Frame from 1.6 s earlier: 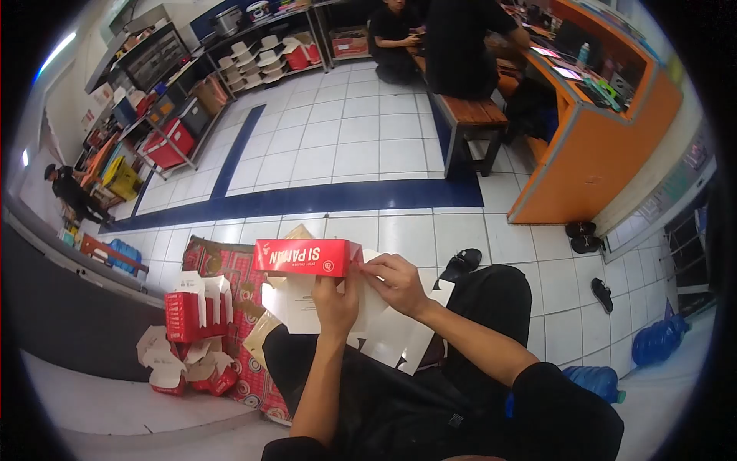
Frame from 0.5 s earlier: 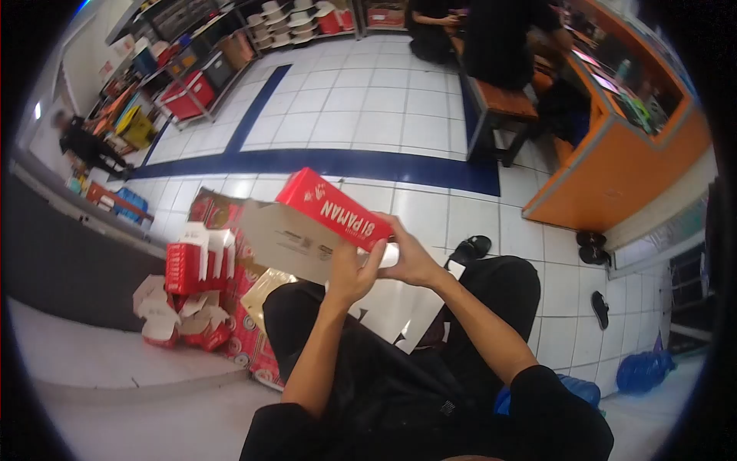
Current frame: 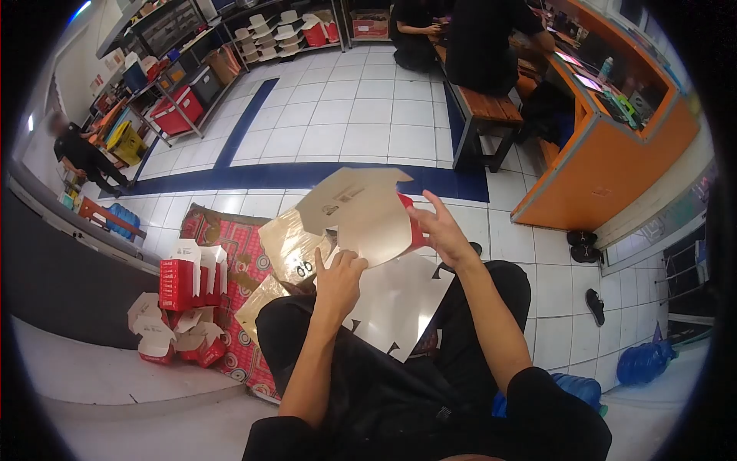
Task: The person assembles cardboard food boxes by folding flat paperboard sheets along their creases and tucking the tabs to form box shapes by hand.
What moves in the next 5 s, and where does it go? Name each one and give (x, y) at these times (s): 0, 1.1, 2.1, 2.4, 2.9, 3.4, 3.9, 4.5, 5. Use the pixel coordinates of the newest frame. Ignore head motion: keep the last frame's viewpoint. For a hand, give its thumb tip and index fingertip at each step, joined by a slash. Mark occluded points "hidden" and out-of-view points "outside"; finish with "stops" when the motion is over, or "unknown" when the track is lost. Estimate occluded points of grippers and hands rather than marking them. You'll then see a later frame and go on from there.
red and white paperboard food box: (363, 217) (377, 218) (368, 228) (365, 236) (235, 241) (195, 322) (176, 354) (261, 429) (261, 429)
red and white paperboard food box: (397, 302) (397, 302) (397, 302) (397, 302) (375, 292) (366, 292) (366, 302) (294, 289) outside
left hand: (352, 273)/(361, 266) (334, 237)/(326, 225) (325, 234)/(319, 216) (326, 243)/(314, 220) (224, 286)/(226, 265) (204, 352)/(209, 338) (175, 374)/(182, 363) (365, 305)/(352, 280) (381, 364)/(358, 347)
right hand: (411, 209)/(423, 195) (420, 216)/(404, 195) (415, 204)/(399, 198) (413, 209)/(394, 204) (401, 279)/(419, 256) (399, 270)/(403, 252) (409, 270)/(413, 254) (373, 316)/(364, 293) (432, 370)/(437, 363)

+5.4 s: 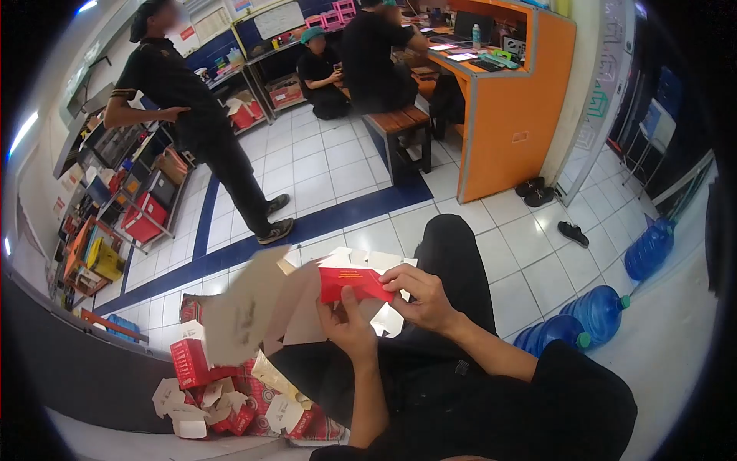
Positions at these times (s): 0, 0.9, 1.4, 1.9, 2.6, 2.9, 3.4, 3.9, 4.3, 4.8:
red and white paperboard food box: (311, 297) (325, 289) (336, 273) (369, 258) (374, 288) (375, 290) (382, 286) (378, 288) (376, 291) (357, 260)
left hand: (346, 288)/(334, 278) (356, 290)/(345, 278) (371, 295)/(358, 280) (371, 309)/(372, 300) (378, 321)/(374, 316) (372, 314)/(371, 310) (393, 301)/(396, 295) (390, 309)/(398, 303) (398, 313)/(396, 297) (379, 281)/(367, 278)
right hand: (390, 293)/(392, 287) (384, 296)/(379, 287) (376, 298)/(382, 282) (414, 261)/(425, 237) (399, 300)/(396, 294) (403, 299)/(397, 295) (416, 303)/(417, 296) (413, 306)/(414, 298) (410, 316)/(411, 306) (393, 303)/(397, 274)

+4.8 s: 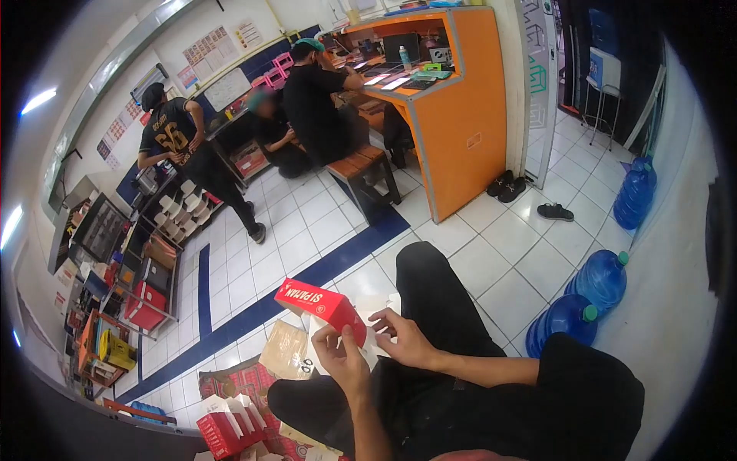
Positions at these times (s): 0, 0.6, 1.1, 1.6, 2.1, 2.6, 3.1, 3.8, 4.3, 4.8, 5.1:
red and white paperboard food box: (328, 313) (345, 292) (301, 329) (318, 361) (311, 342) (312, 346) (319, 341) (311, 365) (177, 460) (196, 459) (196, 459)
red and white paperboard food box: (364, 308) (364, 308) (364, 308) (364, 308) (364, 308) (364, 308) (364, 308) (364, 308) (340, 346) (331, 344) (328, 341)
left hand: (350, 327)/(339, 327) (384, 356)/(384, 350) (348, 342)/(341, 334) (365, 343)/(352, 334) (327, 340)/(307, 334) (344, 337)/(324, 329) (360, 344)/(345, 329) (322, 408)/(321, 403) (217, 429)/(198, 425) (375, 360)/(366, 347) (368, 347)/(353, 331)
right hand: (372, 343)/(370, 316) (376, 356)/(374, 347) (360, 337)/(355, 319) (362, 332)/(361, 321) (367, 348)/(348, 339) (364, 342)/(355, 334) (361, 353)/(351, 317) (393, 351)/(373, 345) (375, 356)/(375, 355) (363, 351)/(370, 355) (361, 335)/(364, 335)

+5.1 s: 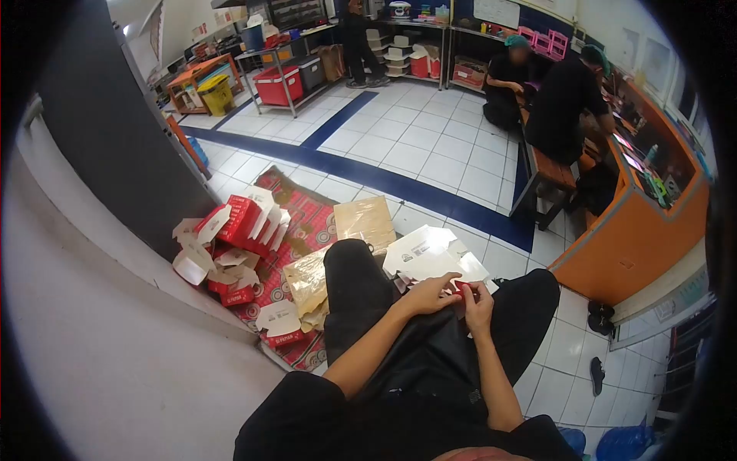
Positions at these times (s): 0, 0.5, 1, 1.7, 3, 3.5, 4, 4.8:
red and white paperboard food box: (438, 262) (441, 261) (437, 264) (440, 267) (430, 266) (437, 259) (447, 217) (436, 255)
left hand: (460, 300)/(460, 276) (454, 300)/(455, 285) (457, 279)/(447, 249) (445, 279)/(444, 276) (446, 295)/(458, 293) (452, 280)/(457, 273) (472, 275)/(471, 264) (490, 276)/(488, 260)
right hand: (463, 286)/(463, 288) (471, 285)/(472, 286) (485, 263)/(484, 265) (477, 302)/(473, 297) (465, 303)/(469, 296) (462, 292)/(462, 283) (467, 280)/(477, 266) (482, 292)/(486, 283)

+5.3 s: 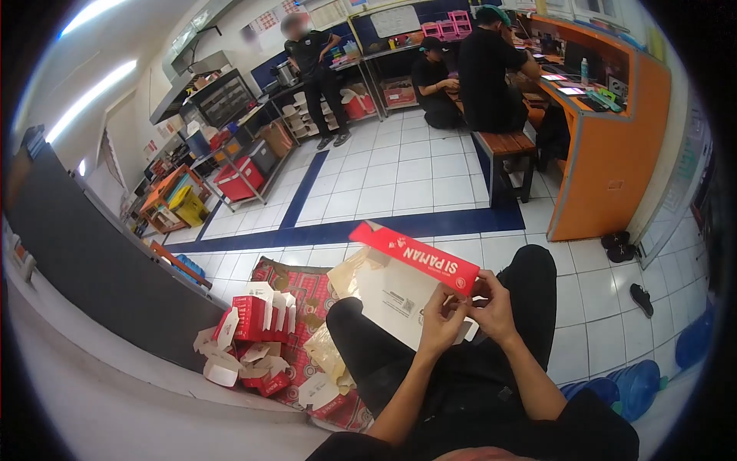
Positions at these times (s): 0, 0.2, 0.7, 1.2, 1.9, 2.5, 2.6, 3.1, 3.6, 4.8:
red and white paperboard food box: (409, 277) (409, 280) (392, 290) (416, 294) (408, 300) (400, 301) (404, 304) (444, 273) (457, 278) (461, 285)
left hand: (467, 300)/(460, 283) (465, 311)/(459, 287) (433, 296)/(413, 277) (458, 315)/(440, 278) (436, 295)/(431, 284) (439, 301)/(435, 289) (445, 304)/(440, 293) (452, 303)/(449, 293) (460, 324)/(464, 307) (444, 304)/(441, 300)
right hand: (459, 305)/(467, 272) (456, 309)/(465, 278) (447, 337)/(452, 289) (466, 295)/(458, 277) (465, 291)/(474, 281) (457, 301)/(451, 291) (459, 299)/(455, 287) (465, 299)/(462, 280) (478, 291)/(470, 284) (469, 302)/(470, 285)

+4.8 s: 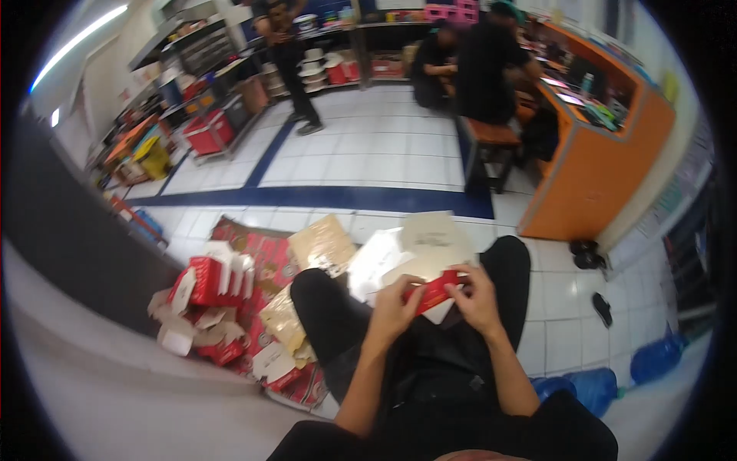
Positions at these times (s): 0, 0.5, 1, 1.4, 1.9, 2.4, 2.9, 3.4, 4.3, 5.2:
red and white paperboard food box: (435, 267) (433, 271) (400, 236) (167, 290) (176, 295) stops
red and white paperboard food box: (380, 263) (380, 263) (380, 263) (380, 263) (403, 274) (399, 271) (401, 257) (421, 269) (414, 281) (412, 280)
left hand: (423, 287)/(420, 281) (422, 290)/(421, 284) (392, 292)/(400, 281) (203, 289)/(186, 281) (448, 323)/(436, 298) (431, 301)/(428, 299) (420, 279)/(422, 263) (416, 309)/(417, 293) (433, 295)/(439, 289) (426, 305)/(432, 297)
right hand: (449, 287)/(452, 269) (449, 286)/(444, 273) (472, 286)/(470, 266) (473, 292)/(469, 282) (461, 297)/(459, 294) (458, 301)/(457, 297) (443, 298)/(445, 271) (459, 282)/(462, 278) (455, 294)/(458, 287) (441, 305)/(444, 299)

